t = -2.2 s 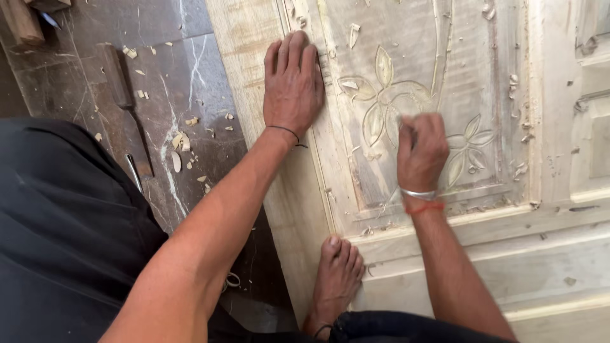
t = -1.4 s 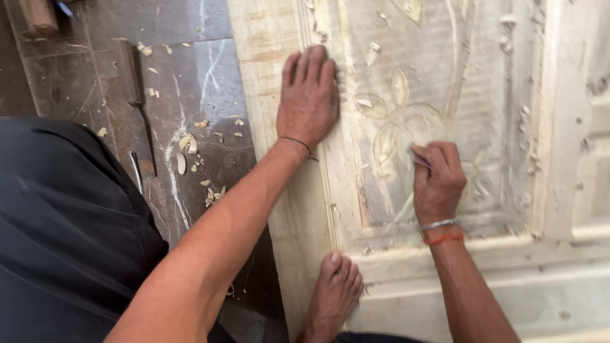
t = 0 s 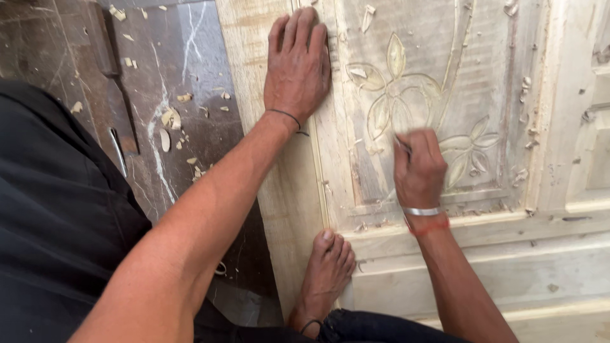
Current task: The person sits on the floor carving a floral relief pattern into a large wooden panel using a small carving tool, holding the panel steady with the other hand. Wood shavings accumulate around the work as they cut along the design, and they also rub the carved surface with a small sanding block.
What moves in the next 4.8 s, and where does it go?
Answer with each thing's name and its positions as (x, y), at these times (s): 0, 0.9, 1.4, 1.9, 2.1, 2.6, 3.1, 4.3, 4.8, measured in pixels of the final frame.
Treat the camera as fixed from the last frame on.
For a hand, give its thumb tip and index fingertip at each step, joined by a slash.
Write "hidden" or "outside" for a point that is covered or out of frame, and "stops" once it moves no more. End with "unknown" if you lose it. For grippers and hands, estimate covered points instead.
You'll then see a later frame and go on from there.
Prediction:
folded reddish-brown sandpaper: (402, 145) (399, 113) (407, 123) (407, 136) (404, 116) (414, 145) (428, 143) (400, 102) (405, 116)
left hand: (323, 50)/(318, 29) (323, 48)/(320, 24) (323, 51)/(318, 26) (325, 47)/(321, 25) (325, 46)/(321, 24) (326, 46)/(322, 24) (329, 47)/(324, 25) stops
right hand: (397, 137)/(399, 133) (392, 115)/(399, 117) (396, 118)/(403, 120) (400, 123)/(406, 126) (398, 121)/(406, 124) (401, 130)/(406, 129) (417, 138)/(424, 140) (394, 102)/(401, 115) (393, 107)/(404, 117)

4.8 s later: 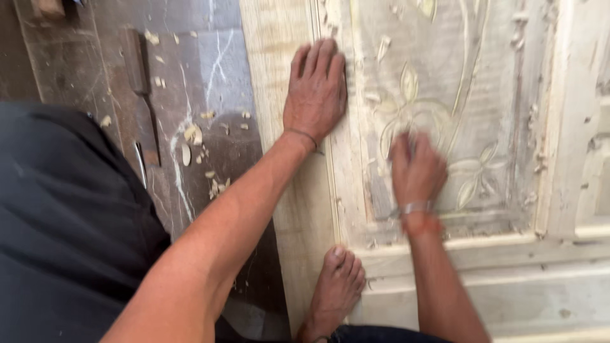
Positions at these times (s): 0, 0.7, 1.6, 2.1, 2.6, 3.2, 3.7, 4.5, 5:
folded reddish-brown sandpaper: (409, 143) (406, 125) (409, 121) (420, 124) (386, 158) (389, 154) (386, 140) (373, 151) (375, 143)
right hand: (398, 135)/(408, 144) (398, 134)/(408, 144) (397, 130)/(407, 137) (412, 123)/(418, 118) (381, 153)/(381, 142) (382, 146)/(383, 135) (382, 148)/(383, 138) (373, 149)/(378, 139) (376, 152)/(379, 138)

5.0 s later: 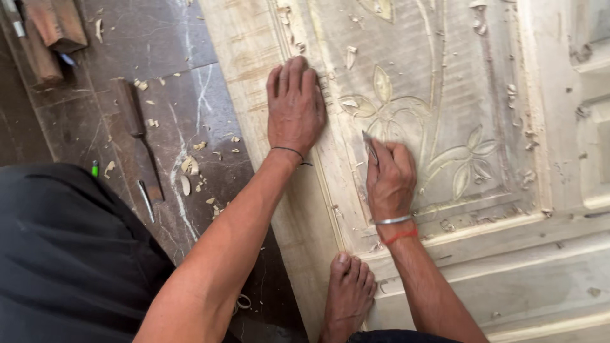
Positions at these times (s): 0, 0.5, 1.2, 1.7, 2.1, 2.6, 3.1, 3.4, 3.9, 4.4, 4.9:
folded reddish-brown sandpaper: (370, 146) (368, 154) (371, 143) (364, 155) (364, 138) (362, 160) (361, 140) (362, 139) (363, 150) (364, 155) (365, 148)

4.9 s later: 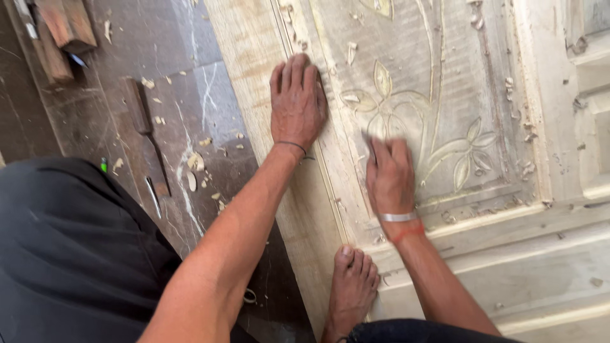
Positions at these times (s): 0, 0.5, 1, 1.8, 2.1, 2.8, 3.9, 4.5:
folded reddish-brown sandpaper: (368, 143) (367, 117) (367, 136) (382, 126) (384, 126) (384, 131) (348, 124) (355, 125)
left hand: (318, 85)/(313, 67) (316, 85)/(311, 69) (317, 84)/(311, 68) (317, 83)/(312, 69) (316, 84)/(311, 69) (317, 82)/(312, 67) (354, 131)/(342, 132) (361, 122)/(348, 126)
right hand: (373, 154)/(373, 135) (374, 144)/(371, 124) (374, 142)/(370, 126) (387, 140)/(383, 123) (387, 136)/(381, 123) (385, 145)/(384, 132) (504, 152)/(504, 141) (505, 152)/(504, 141)

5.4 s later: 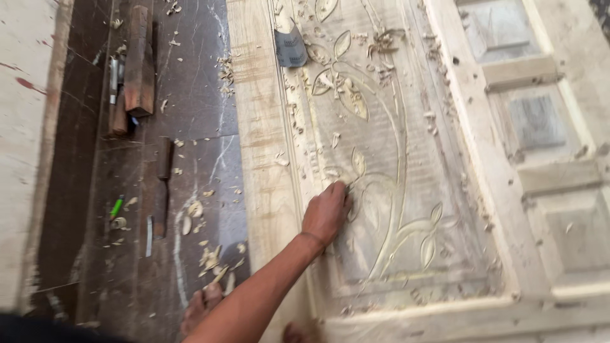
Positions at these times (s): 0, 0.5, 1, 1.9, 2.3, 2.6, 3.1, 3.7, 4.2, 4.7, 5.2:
folded reddish-brown sandpaper: (346, 191) hidden hidden (338, 178) (364, 193) (379, 194) (367, 199) (368, 191) (378, 180) (385, 174) (369, 197)
left hand: (351, 197)/(342, 195) (343, 194)/(337, 191) (328, 179)/(325, 176) (344, 186)/(335, 177) (370, 205)/(364, 192) (370, 199)/(374, 200) (346, 163)/(351, 161) (350, 166)/(354, 162) (350, 160)/(356, 157) stops

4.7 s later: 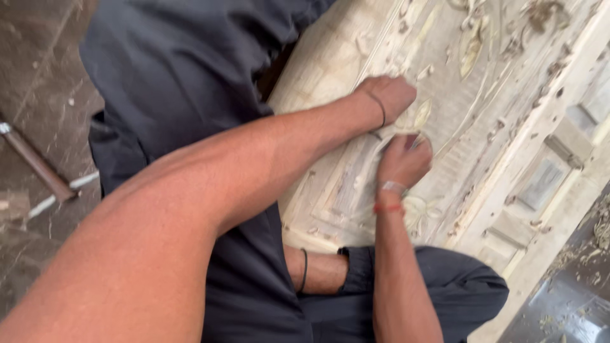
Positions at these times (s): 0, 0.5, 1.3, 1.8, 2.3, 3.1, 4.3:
folded reddish-brown sandpaper: (412, 142) (388, 153) (375, 148) (360, 159) (410, 134) (391, 116) (397, 108)
left hand: (395, 100)/(398, 101) (391, 101)/(398, 101) (396, 80)/(400, 77) (387, 78)/(396, 77) (385, 85)/(390, 83) (383, 72)/(386, 70) (388, 68)/(390, 66)
right hand: (399, 136)/(401, 144) (379, 147)/(385, 157) (365, 145)/(374, 157) (360, 147)/(370, 165) (401, 128)/(409, 125) (390, 118)/(394, 122) (390, 114)/(393, 111)

